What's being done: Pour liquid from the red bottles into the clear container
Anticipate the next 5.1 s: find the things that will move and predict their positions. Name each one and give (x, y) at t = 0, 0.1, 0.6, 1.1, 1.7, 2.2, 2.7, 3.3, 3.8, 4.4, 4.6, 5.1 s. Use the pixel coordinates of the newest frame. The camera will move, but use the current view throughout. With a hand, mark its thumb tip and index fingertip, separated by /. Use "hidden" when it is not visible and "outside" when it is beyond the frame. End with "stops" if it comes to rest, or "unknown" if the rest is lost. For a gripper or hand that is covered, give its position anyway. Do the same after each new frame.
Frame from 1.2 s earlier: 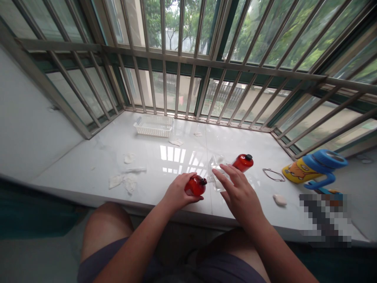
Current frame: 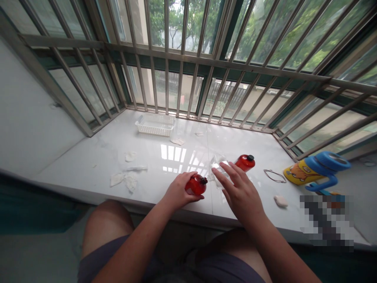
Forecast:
red bottle: (197, 185) (197, 185) (197, 185) (197, 185) (196, 185) (197, 185) (197, 185) (197, 185) (196, 184) (190, 178) (188, 174) (187, 174)
clear square bottle: (220, 175) (220, 175) (220, 174) (220, 173) (220, 171) (220, 170) (220, 169) (219, 169) (218, 170) (213, 185) (209, 191) (209, 188)
left hand: (203, 200)/(198, 174) (203, 200)/(198, 174) (203, 200)/(198, 174) (203, 200)/(198, 174) (202, 200)/(198, 174) (202, 200)/(198, 174) (202, 200)/(197, 174) (202, 200)/(198, 174) (202, 199)/(196, 173) (199, 189)/(190, 169) (197, 183)/(188, 165) (184, 185)/(176, 169)
right hand: (226, 182)/(213, 170) (226, 182)/(213, 170) (227, 182)/(212, 170) (226, 181)/(212, 170) (227, 180)/(212, 170) (226, 179)/(212, 169) (228, 179)/(211, 170) (228, 179)/(210, 170) (224, 180)/(206, 170) (208, 189)/(217, 175) (205, 194)/(215, 181) (208, 194)/(222, 181)

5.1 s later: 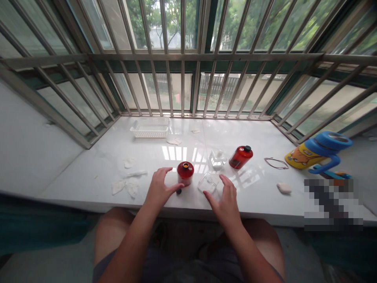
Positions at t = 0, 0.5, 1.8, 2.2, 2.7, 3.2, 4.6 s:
black bottle cap: (178, 191) (185, 193) hidden (206, 156) hidden hidden (189, 164)
left hand: (183, 185)/(174, 170) (187, 195)/(186, 188) (190, 177)/(186, 160) stops
right hand: (207, 191)/(220, 176) (194, 205)/(188, 197) (192, 169)/(189, 163) (223, 160)/(222, 158) (207, 156)/(204, 156) (203, 154)/(201, 156) (194, 168)/(186, 167)

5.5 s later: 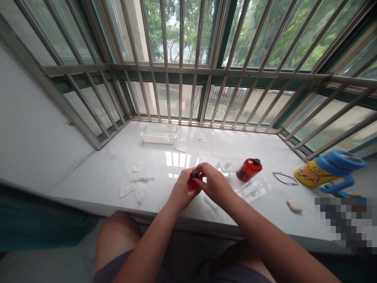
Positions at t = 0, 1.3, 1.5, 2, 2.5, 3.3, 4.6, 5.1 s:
red bottle: (194, 182) (195, 180) (194, 182) (228, 174) (275, 191) stops
clear square bottle: (211, 200) (211, 200) (211, 200) (211, 200) (211, 200) (211, 200) (216, 195) (217, 196)
black bottle cap: (195, 175) (194, 174) (195, 175) (245, 167) (288, 186) stops
white pump top with tube: (144, 178) (144, 178) (144, 178) (144, 178) (155, 179) (175, 180) (222, 185) (218, 190)
left hand: (200, 187)/(197, 169) (197, 186)/(196, 169) (199, 187)/(195, 167) (168, 179)/(167, 168) (153, 179)/(155, 175) (179, 181)/(178, 172) (223, 204)/(221, 183) (223, 205)/(216, 179)
right hand: (197, 179)/(197, 172) (196, 181)/(197, 170) (195, 178)/(193, 170) (242, 168)/(256, 165) (283, 182)/(295, 184) (235, 198)/(237, 187) (220, 190)/(218, 180) (217, 198)/(223, 181)

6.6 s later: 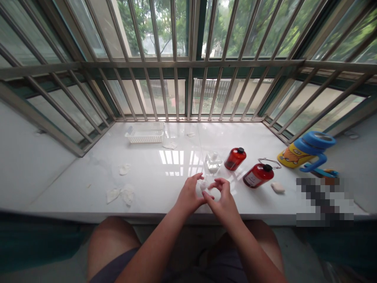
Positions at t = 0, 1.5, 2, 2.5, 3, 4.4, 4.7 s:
red bottle: (258, 175) (258, 175) (258, 175) (258, 175) (258, 175) (258, 175) (247, 183)
clear square bottle: (206, 191) (193, 163) (225, 182) (212, 169) stops
clear square bottle: (213, 163) (213, 163) (213, 163) (213, 160) (199, 163) (156, 184) (156, 184)
white pump top with tube: (204, 186) (189, 149) (225, 175) (215, 162) stops
white pump top with tube: (214, 156) (214, 156) (214, 156) (214, 155) (198, 161) (153, 181) (154, 181)
left hand: (211, 198)/(203, 174) (202, 173)/(192, 148) (231, 191)/(225, 172) (220, 163)/(210, 151) (204, 170)/(198, 155) (160, 187)/(154, 176) (160, 187)/(154, 177)
right hand: (205, 192)/(215, 181) (235, 238)/(231, 228) (225, 257)/(221, 251) (229, 263)/(223, 255) (250, 184)/(246, 179) (221, 165)/(214, 152) (238, 167)/(243, 156)

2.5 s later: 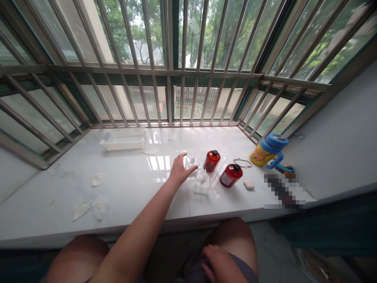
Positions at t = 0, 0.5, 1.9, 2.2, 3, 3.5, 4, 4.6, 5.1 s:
red bottle: (231, 175) (231, 175) (231, 175) (220, 184) (221, 174) (205, 154) stops
red bottle: (211, 161) (211, 161) (211, 161) (211, 161) (211, 161) (211, 161) (211, 161) (173, 185) (190, 191)
clear square bottle: (202, 184) (202, 184) (202, 184) (202, 184) (202, 184) (202, 184) (189, 167) (182, 152) (182, 152)
clear square bottle: (191, 164) (179, 168) (132, 194) (132, 194) (132, 195) (131, 194) (132, 194) (141, 194) (144, 193)
black bottle cap: (214, 153) (214, 153) (214, 153) (214, 153) (214, 153) (214, 153) (214, 153) (174, 176) (196, 183)
white pump top with tube: (202, 178) (202, 178) (202, 178) (202, 178) (202, 178) (202, 178) (189, 159) (185, 146) (185, 146)
white pump top with tube: (192, 160) (177, 166) (129, 191) (130, 190) (129, 190) (129, 190) (130, 191) (139, 190) (139, 190)
left hand: (197, 167)/(188, 155) (182, 175)/(177, 160) (136, 196)/(130, 186) (136, 197)/(130, 186) (137, 197)/(129, 186) (137, 197)/(130, 186) (137, 196)/(131, 186) (144, 196)/(141, 184) (147, 190)/(140, 188)
right hand: (207, 266)/(202, 259) (219, 185)/(216, 180) (198, 168)/(192, 157) (214, 169)/(217, 159) (221, 168)/(222, 161) (205, 153)/(205, 149) (192, 173)/(188, 167) (168, 180)/(172, 173) (191, 183)/(194, 180)

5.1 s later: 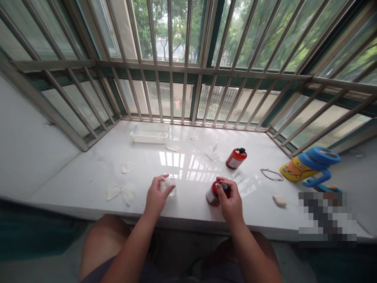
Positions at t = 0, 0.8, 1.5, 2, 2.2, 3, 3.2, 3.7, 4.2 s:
red bottle: (216, 193) (206, 190) stops
black bottle cap: (224, 187) (213, 183) stops
right hand: (219, 186)/(222, 183) (206, 186)/(210, 180) (208, 184)/(211, 180) stops

